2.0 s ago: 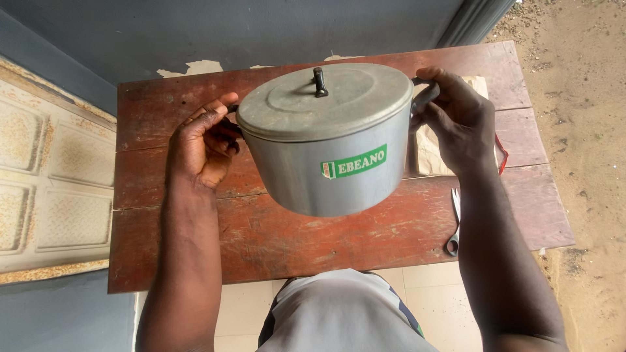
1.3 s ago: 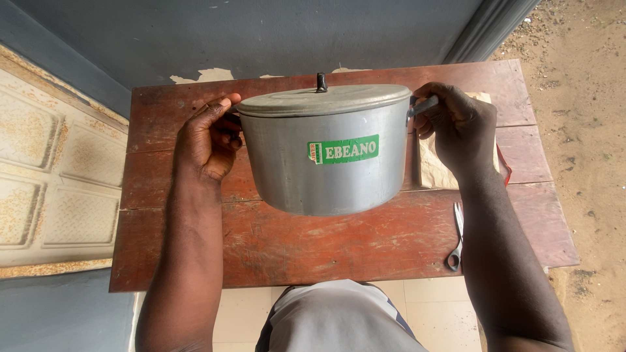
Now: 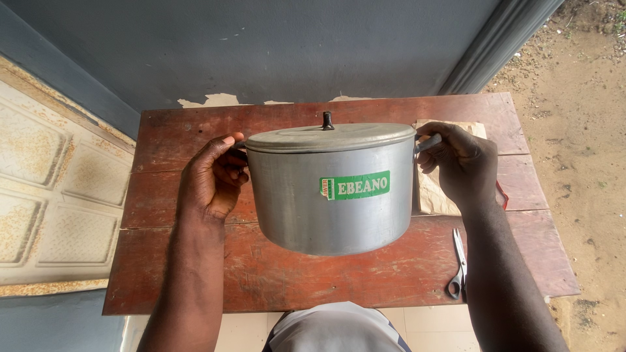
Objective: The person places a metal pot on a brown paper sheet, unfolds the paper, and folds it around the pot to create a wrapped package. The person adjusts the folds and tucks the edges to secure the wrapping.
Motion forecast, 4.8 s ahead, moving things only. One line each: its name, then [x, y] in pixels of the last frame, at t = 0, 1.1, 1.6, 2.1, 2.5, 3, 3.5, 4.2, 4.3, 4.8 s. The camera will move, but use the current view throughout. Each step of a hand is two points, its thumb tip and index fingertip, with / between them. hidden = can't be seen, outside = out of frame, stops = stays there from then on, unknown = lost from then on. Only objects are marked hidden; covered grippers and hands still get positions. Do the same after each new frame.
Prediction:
metal pot with lid: [331, 188] [292, 170] [294, 140] [310, 152] [312, 169] [315, 137] [312, 125] [253, 128] hidden [286, 88]
left hand: [228, 142]/[237, 142] [247, 137]/[254, 126] [261, 162]/[264, 151] [273, 188]/[272, 183] [297, 203]/[274, 195] [294, 215]/[272, 202] [283, 213]/[269, 207] [275, 204]/[252, 194] [274, 203]/[251, 196] [285, 199]/[265, 184]
right hand: [429, 136]/[422, 131] [419, 180]/[413, 155] [405, 181]/[406, 162] [387, 191]/[383, 185] [370, 204]/[380, 203] [375, 219]/[389, 210] [390, 219]/[407, 211] [403, 207]/[419, 206] [403, 207]/[420, 206] [390, 201]/[411, 187]

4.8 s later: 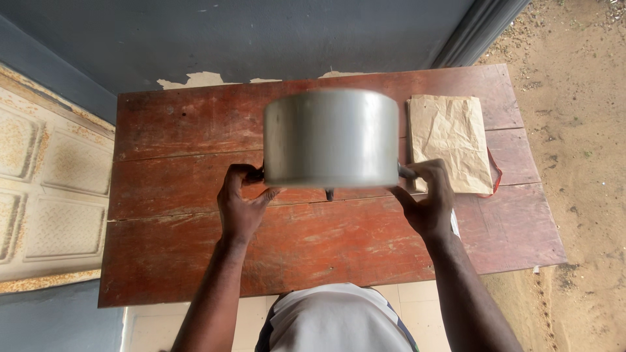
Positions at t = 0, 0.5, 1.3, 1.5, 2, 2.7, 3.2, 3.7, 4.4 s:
metal pot with lid: hidden [314, 160] [320, 136] [335, 135] [358, 136] stops
brown paper sheet: [449, 143] [449, 143] [449, 143] [449, 143] [449, 143] [449, 143] [441, 129] [467, 154] [354, 164]
left hand: [279, 188]/[257, 173] [291, 180]/[269, 168] [290, 165]/[277, 164] [290, 167]/[277, 165] [266, 161]/[252, 152] [307, 228]/[304, 216] [327, 229]/[328, 214] [393, 153]/[401, 112] [245, 135]/[244, 138]
right hand: [388, 185]/[409, 170] [371, 176]/[377, 165] [360, 165]/[364, 153] [359, 166]/[366, 156] [394, 166]/[387, 176] [425, 175]/[418, 182] [447, 128]/[447, 138] [459, 150]/[460, 157] [472, 164]/[464, 161]

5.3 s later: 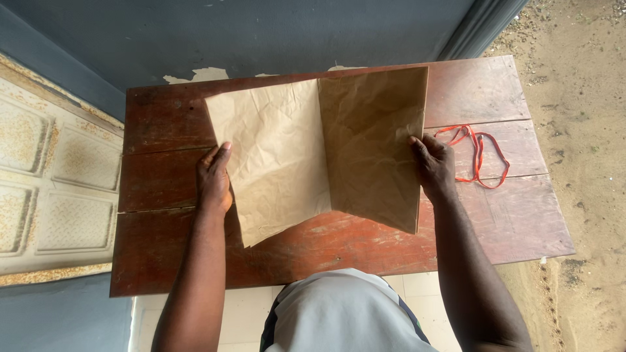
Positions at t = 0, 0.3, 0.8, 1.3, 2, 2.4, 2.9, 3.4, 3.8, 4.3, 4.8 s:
metal pot with lid: [329, 108] [329, 108] [329, 108] [329, 108] [329, 108] [329, 108] [329, 108] [329, 108] [329, 108] [329, 108] [330, 146]
brown paper sheet: [325, 152] [339, 145] [339, 158] [325, 155] [307, 158] [273, 147] [282, 161] [277, 150] [242, 139] [204, 156] [198, 151]
left hand: [230, 144]/[234, 151] [252, 126]/[251, 142] [361, 232]/[332, 168] [323, 191]/[325, 178] [229, 139]/[240, 156] [128, 108]/[121, 109] [134, 124]/[125, 116] [230, 160]/[187, 134] [205, 154]/[196, 140] [149, 170]/[148, 187] [146, 202]/[148, 201]
right hand: [413, 139]/[405, 136] [408, 121]/[404, 126] [393, 101]/[378, 109] [355, 130]/[355, 116] [381, 185]/[381, 183] [441, 165]/[437, 151] [419, 156]/[417, 154] [325, 170]/[318, 158] [251, 190]/[236, 160] [349, 146]/[359, 121] [372, 167]/[366, 154]

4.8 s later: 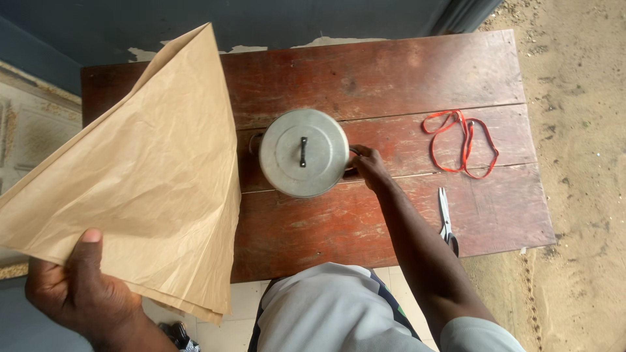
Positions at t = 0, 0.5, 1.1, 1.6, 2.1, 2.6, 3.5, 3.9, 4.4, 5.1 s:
metal pot with lid: [303, 154] [417, 120] [441, 117] stops
brown paper sheet: [152, 181] [188, 169] [227, 159] [251, 143] [251, 163] [274, 160] [299, 190] [299, 190] [299, 183] [301, 183]
left hand: [97, 245]/[100, 243] [128, 222]/[129, 215] [188, 189]/[190, 198] [217, 165]/[232, 192] [281, 190]/[265, 167] [183, 186]/[185, 199] [203, 217]/[192, 220] [205, 247]/[202, 246] [203, 233]/[196, 234] [203, 257]/[201, 258]
right hand: [352, 163]/[345, 149] [437, 164]/[432, 154] [397, 157]/[390, 154] [279, 219]/[277, 193] [300, 185]/[299, 185] [396, 124]/[390, 127] [412, 191]/[413, 191] [411, 213]/[412, 216] [410, 213]/[411, 214] [415, 217]/[420, 221]

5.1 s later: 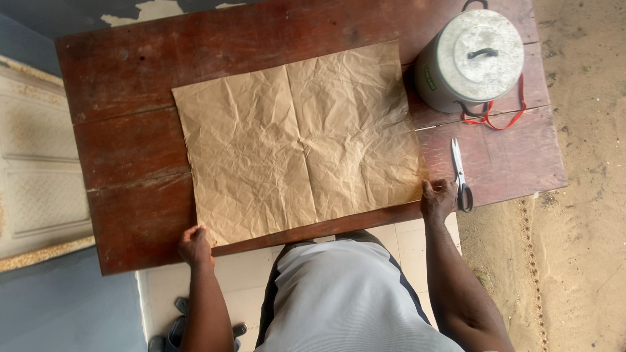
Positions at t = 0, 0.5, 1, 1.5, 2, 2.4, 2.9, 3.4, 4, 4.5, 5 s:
brown paper sheet: [302, 146] [297, 143] [288, 144] [280, 147] [275, 121] [279, 110] [294, 136] [288, 134] [290, 127] [292, 129] [289, 132]
left hand: [203, 225]/[201, 226] [223, 241]/[227, 238] [255, 233]/[252, 237] [264, 217]/[260, 214] [207, 203]/[205, 208] [115, 182]/[106, 173] [115, 155]/[108, 145] [182, 154]/[171, 141] [261, 143]/[259, 140] [249, 143]/[247, 145] [224, 293]/[223, 303]
right hand: [424, 180]/[429, 185] [419, 185]/[427, 156] [389, 172]/[393, 170] [368, 140]/[370, 142] [441, 82]/[440, 85] [503, 107]/[488, 95] [500, 177]/[493, 167] [492, 192]/[489, 192] [472, 191]/[470, 192] [474, 189]/[471, 190] [472, 183]/[474, 182]

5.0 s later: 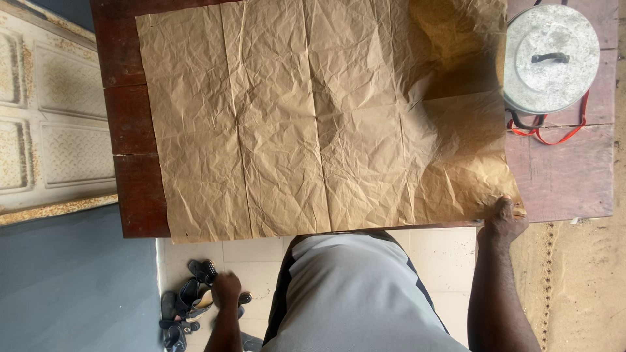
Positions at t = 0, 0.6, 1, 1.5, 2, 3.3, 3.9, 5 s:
metal pot with lid: [550, 60] [550, 60] [550, 60] [550, 60] [550, 60] outside [347, 89] [329, 89]
left hand: [232, 268]/[230, 276] [292, 176]/[285, 149] [279, 145]/[254, 125] [339, 152]/[327, 120] [370, 160]/[367, 128] [350, 212]/[350, 184] [353, 204]/[353, 175] [338, 210]/[343, 181]
right hand: [504, 196]/[507, 196] [499, 199]/[508, 198] [504, 204]/[505, 200] [493, 203]/[497, 198] [493, 208]/[494, 202] outside [405, 101]/[396, 95] [388, 83]/[384, 80]

